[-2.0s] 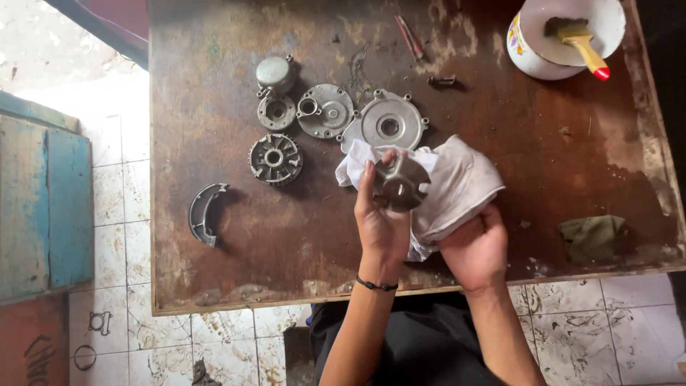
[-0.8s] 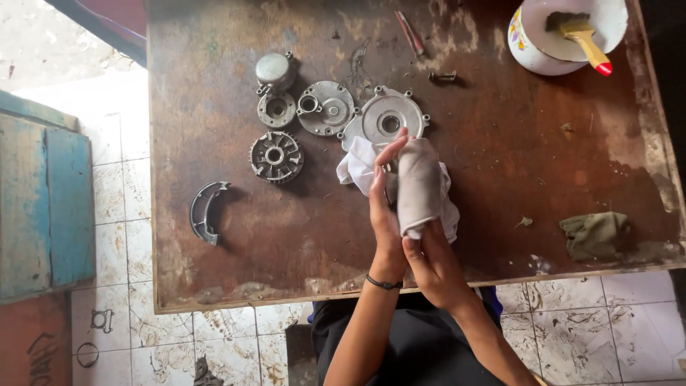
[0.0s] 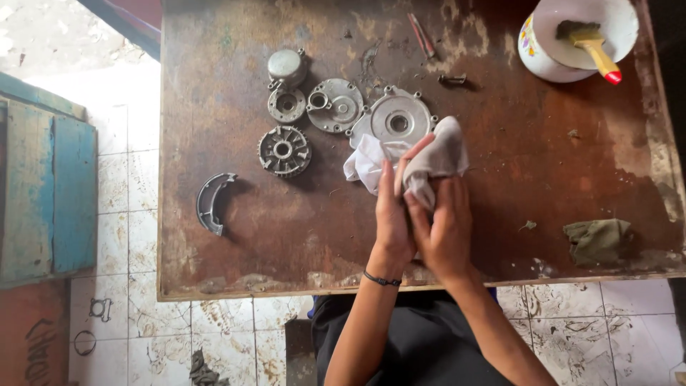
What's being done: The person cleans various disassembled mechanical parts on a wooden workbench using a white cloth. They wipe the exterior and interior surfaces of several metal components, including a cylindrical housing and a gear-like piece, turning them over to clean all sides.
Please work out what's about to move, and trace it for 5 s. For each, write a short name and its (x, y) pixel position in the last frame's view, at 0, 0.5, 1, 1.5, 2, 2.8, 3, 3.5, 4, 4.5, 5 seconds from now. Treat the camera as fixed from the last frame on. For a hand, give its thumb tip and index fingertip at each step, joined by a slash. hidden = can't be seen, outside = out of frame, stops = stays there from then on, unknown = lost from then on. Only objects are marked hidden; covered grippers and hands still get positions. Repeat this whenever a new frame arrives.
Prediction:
round metal ramp plate with center hole: (395, 186) (392, 186) (401, 177) (394, 180) (400, 184) (383, 185) (376, 193) (376, 174) hidden hidden hidden
white cloth: (423, 163) (414, 175) (424, 172) (429, 195) (435, 200) (478, 192) (468, 198) (476, 171) (439, 197) (460, 206) (443, 176)
left hand: (380, 162)/(427, 139) (379, 161)/(426, 147) (378, 164)/(408, 147) (367, 164)/(374, 129) (366, 163)/(395, 148) (346, 167)/(369, 151) (338, 173)/(362, 158) (331, 165)/(354, 146) (411, 182)/(419, 152) (407, 168)/(439, 155) (408, 168)/(421, 147)
right hand: (408, 195)/(429, 175) (398, 207)/(416, 215) (420, 180)/(436, 191) (405, 209)/(415, 206) (414, 221)/(424, 224) (520, 198)/(485, 172) (546, 168)/(496, 143) (535, 170)/(486, 140) (416, 205)/(423, 174) (440, 203)/(461, 172) (425, 196)/(450, 161)

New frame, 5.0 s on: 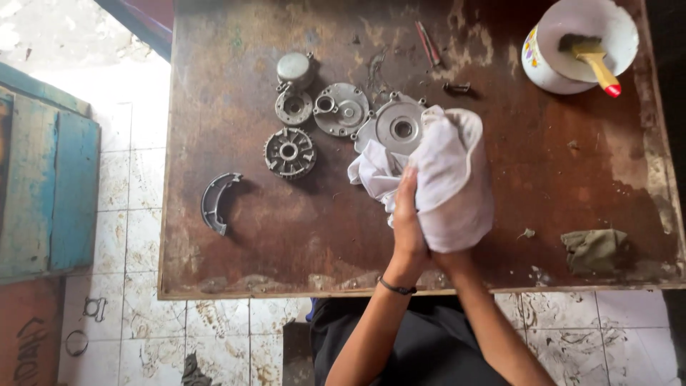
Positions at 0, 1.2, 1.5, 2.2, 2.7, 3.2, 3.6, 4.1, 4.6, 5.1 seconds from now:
round metal ramp plate with center hole: hidden (413, 187) (399, 190) (405, 194) (394, 186) (402, 188) (382, 188) (374, 189) (393, 190) (398, 192)
white cloth: (445, 182) (463, 207) (458, 219) (464, 208) (469, 204) (536, 227) (492, 226) (458, 221) (466, 194) (433, 211)
left hand: (412, 173)/(424, 154) (400, 173)/(419, 152) (378, 172)/(416, 153) (391, 175)/(414, 148) (363, 164)/(390, 134) (375, 163)/(402, 141) (350, 167)/(377, 144) (344, 167)/(367, 145) (367, 167)/(390, 145) (381, 169)/(408, 145)
right hand: (428, 201)/(452, 168) (438, 210)/(454, 183) (440, 211)/(453, 181) (445, 221)/(445, 183) (496, 206)/(483, 186) (480, 262)/(477, 241) (480, 270)/(481, 250) (475, 254)/(508, 200) (485, 209)/(471, 188) (433, 222)/(438, 222)

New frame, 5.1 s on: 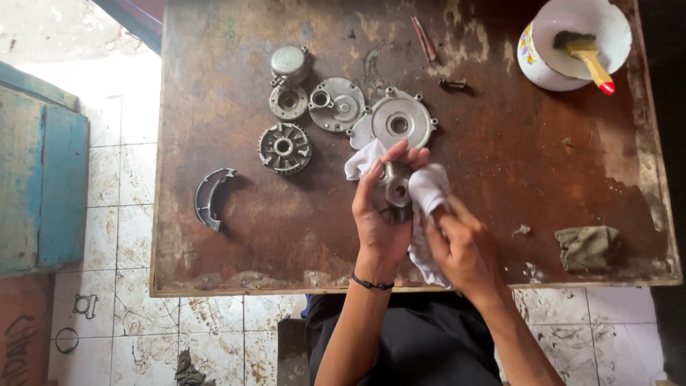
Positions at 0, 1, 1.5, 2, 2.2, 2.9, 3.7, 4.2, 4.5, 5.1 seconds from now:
round metal ramp plate with center hole: (394, 191) (401, 147) (393, 60) (355, 100) (340, 138) (380, 134) (394, 164) (408, 169) (409, 168) (407, 175)
white cloth: (429, 209) (416, 192) (434, 151) (467, 138) (556, 133) (418, 191) (436, 208) (447, 219) (452, 206) (447, 215)
left hand: (377, 167)/(406, 142) (361, 124)/(409, 107) (320, 24)/(393, 36) (309, 72)/(351, 55) (301, 106)/(339, 91) (352, 107)/(392, 102) (358, 135)/(391, 136) (377, 135)/(398, 151) (378, 133)/(418, 132) (380, 134)/(419, 143)
right hand: (429, 221)/(434, 220) (420, 208)/(420, 196) (443, 145)/(439, 125) (586, 84)/(571, 90) (582, 99)/(567, 92) (414, 167)/(426, 159) (441, 209)/(445, 191) (465, 204)/(460, 188) (457, 194)/(457, 170) (461, 199)/(447, 175)

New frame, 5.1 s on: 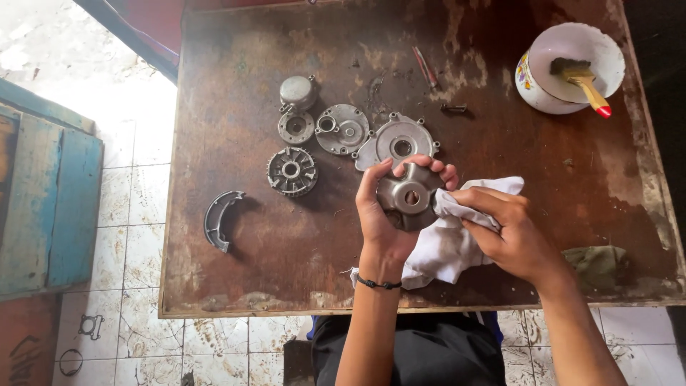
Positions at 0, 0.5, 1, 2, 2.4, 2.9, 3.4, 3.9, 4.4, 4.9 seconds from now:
round metal ramp plate with center hole: (411, 197) (408, 191) (420, 199) (425, 201) (428, 205) (430, 210) (435, 207) (419, 196) (429, 198) (428, 203)
left hand: (385, 159)/(422, 168) (374, 162)/(416, 149) (384, 168)/(431, 158) (384, 169)/(454, 166) (386, 167)/(455, 173) (402, 182)/(463, 170) (402, 173)/(462, 175) (351, 164)/(436, 149) (377, 167)/(453, 162) (381, 165)/(457, 167)
right hand: (463, 220)/(449, 197) (463, 215)/(459, 220) (466, 217)/(461, 205) (455, 206)/(456, 178) (466, 210)/(462, 184) (467, 201)/(451, 194) (475, 211)/(467, 184) (459, 239)/(451, 226) (441, 250)/(438, 235) (454, 233)/(458, 226)

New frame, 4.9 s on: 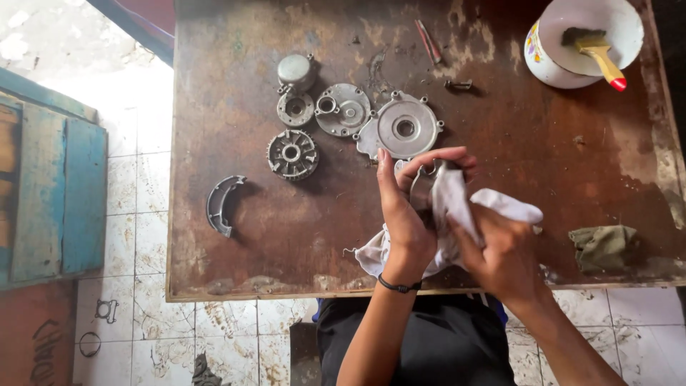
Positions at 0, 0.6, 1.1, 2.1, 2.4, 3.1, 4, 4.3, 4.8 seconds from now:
round metal ramp plate with center hole: (427, 191) (441, 200) (435, 194) (402, 189) (404, 195) (406, 191) (403, 192) (406, 188) (411, 185)
white cloth: (450, 220) (444, 235) (442, 233) (444, 227) (451, 237) stops
left hand: (377, 152)/(456, 153) (368, 154)/(473, 168) (365, 154)/(463, 156) (349, 161)/(394, 156) (351, 167)/(399, 158) (355, 166)/(395, 165) (362, 168)/(399, 165) (371, 166)/(393, 166) (371, 161)/(404, 165)
right hand: (454, 221)/(458, 214) (450, 251)/(441, 221) (437, 251)/(430, 223) (448, 241)/(443, 220) (451, 266)/(434, 232) (449, 247)/(440, 229) (454, 234)/(448, 212) (456, 234)/(451, 213) (438, 240)/(436, 217)

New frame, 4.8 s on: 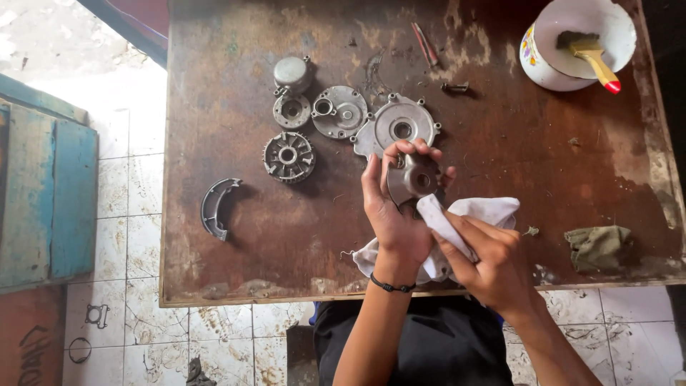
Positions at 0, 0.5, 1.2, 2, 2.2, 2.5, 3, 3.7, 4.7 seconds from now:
round metal ramp plate with center hole: (415, 180) (417, 183) (414, 189) (423, 186) (418, 180) (427, 183) (420, 184) (415, 185) (431, 192)
white cloth: (450, 231) (440, 238) (445, 245) (449, 262) (468, 266) (464, 232) (449, 239) (446, 257) (452, 243)
left hand: (375, 156)/(409, 160) (389, 167)/(415, 157) (390, 179)/(414, 159) (366, 167)/(407, 156) (355, 162)/(402, 148) (350, 170)/(416, 148) (352, 167)/(412, 160) (344, 172)/(407, 148) (410, 168)/(434, 169)
right hand: (441, 236)/(440, 213) (445, 238)/(430, 212) (453, 243)/(444, 217) (451, 274)/(432, 253) (506, 250)/(480, 239) (470, 229)/(462, 220) (447, 253)/(432, 218) (452, 258)/(440, 221) (484, 229)/(476, 200)

